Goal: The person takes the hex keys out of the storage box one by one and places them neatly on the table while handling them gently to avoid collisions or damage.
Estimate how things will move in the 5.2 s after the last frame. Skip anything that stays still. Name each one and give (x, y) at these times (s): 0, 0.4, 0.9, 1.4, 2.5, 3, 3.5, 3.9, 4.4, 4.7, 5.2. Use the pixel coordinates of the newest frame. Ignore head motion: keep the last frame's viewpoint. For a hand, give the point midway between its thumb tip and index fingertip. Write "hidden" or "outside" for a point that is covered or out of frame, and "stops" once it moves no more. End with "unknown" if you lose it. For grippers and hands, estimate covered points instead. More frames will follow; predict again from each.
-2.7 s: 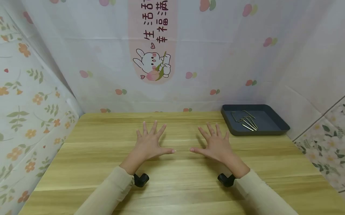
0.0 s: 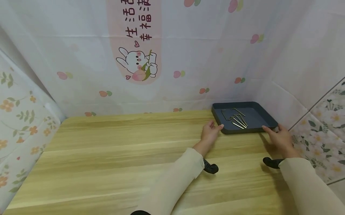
dark blue-gray tray: (244, 118) (244, 118) (244, 117) (243, 118) (236, 124) (234, 124) (225, 126) (213, 126) (196, 128) (188, 128) (175, 128)
brass hex key: (224, 115) (223, 115) (224, 114) (223, 115) (216, 120) (213, 119) (204, 121) (193, 122) (177, 123) (170, 123) (157, 124)
brass hex key: (238, 125) (237, 125) (238, 126) (236, 127) (229, 132) (225, 132) (216, 135) (203, 135) (187, 136) (180, 136) (168, 137)
bunch of brass hex keys: (241, 121) (241, 121) (242, 121) (240, 123) (233, 128) (229, 127) (220, 129) (208, 130) (192, 131) (184, 131) (173, 132)
left hand: (220, 122) (225, 124) (224, 123) (222, 123) (213, 127) (207, 126) (197, 127) (184, 128) (167, 130) (158, 130) (146, 132)
right hand: (277, 124) (280, 125) (280, 126) (279, 127) (270, 124) (267, 125) (254, 127) (244, 129) (227, 128) (220, 128) (207, 127)

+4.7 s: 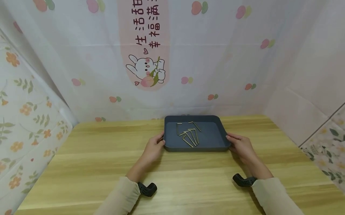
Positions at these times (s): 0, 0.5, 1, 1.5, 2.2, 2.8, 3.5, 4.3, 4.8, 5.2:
dark blue-gray tray: (196, 133) (183, 133) (181, 133) (181, 133) (180, 133) (179, 135) (178, 144) (177, 149) stops
brass hex key: (177, 128) (164, 129) (162, 129) (162, 129) (161, 129) (161, 131) (160, 138) (158, 143) stops
brass hex key: (187, 142) (175, 143) (173, 143) (173, 143) (172, 142) (171, 146) (170, 155) (169, 161) stops
bunch of brass hex keys: (192, 137) (180, 137) (178, 136) (178, 137) (177, 136) (176, 140) (176, 147) (175, 152) stops
left hand: (166, 135) (153, 137) (151, 137) (151, 136) (150, 135) (149, 138) (145, 146) (143, 151) stops
right hand: (229, 134) (215, 133) (213, 133) (213, 133) (212, 133) (212, 136) (213, 145) (213, 151) (211, 142) (211, 140)

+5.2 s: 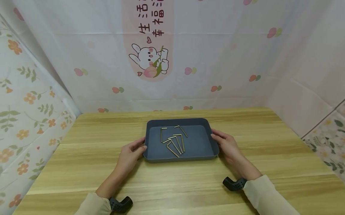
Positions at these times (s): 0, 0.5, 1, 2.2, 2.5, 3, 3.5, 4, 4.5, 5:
brass hex key: (162, 134) (161, 134) (161, 134) (163, 134) (162, 133) (162, 133) (161, 133) (158, 130) (144, 131) (137, 135)
left hand: (147, 142) (146, 131) (160, 127) (164, 134) (165, 132) (165, 132) (165, 131) (162, 128) (147, 127) (140, 131)

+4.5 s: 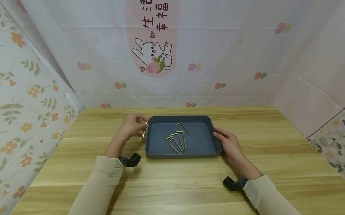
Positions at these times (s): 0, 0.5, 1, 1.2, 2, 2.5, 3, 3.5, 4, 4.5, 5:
brass hex key: (146, 128) (139, 131) (133, 135) (134, 136) (130, 137) (132, 137) stops
brass hex key: (174, 148) (174, 148) (174, 148) (174, 148) (174, 148) (174, 148) (174, 148) (174, 148) (174, 148) (180, 145) (179, 145)
left hand: (150, 124) (142, 127) (136, 132) (136, 132) (133, 133) (134, 133) (152, 127) (171, 139) (175, 144) (177, 140) (180, 140)

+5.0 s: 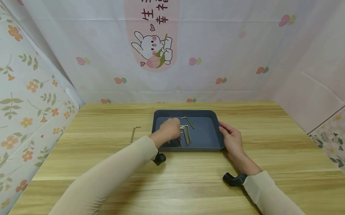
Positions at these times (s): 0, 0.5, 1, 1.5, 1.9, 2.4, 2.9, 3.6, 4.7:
brass hex key: (180, 141) (176, 139) (172, 137) (169, 136) (168, 135) (167, 135) (169, 129) (149, 123) (129, 130)
left hand: (181, 136) (177, 129) (175, 129) (173, 129) (172, 133) (174, 132) (174, 127) (154, 118) (131, 124)

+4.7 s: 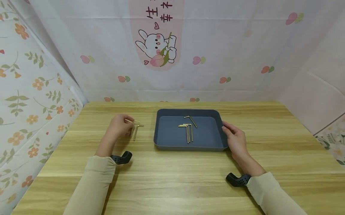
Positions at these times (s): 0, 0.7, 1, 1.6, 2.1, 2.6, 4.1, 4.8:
left hand: (134, 123) (136, 125) (136, 126) (139, 126) (140, 122) (159, 120) (186, 127) (188, 127)

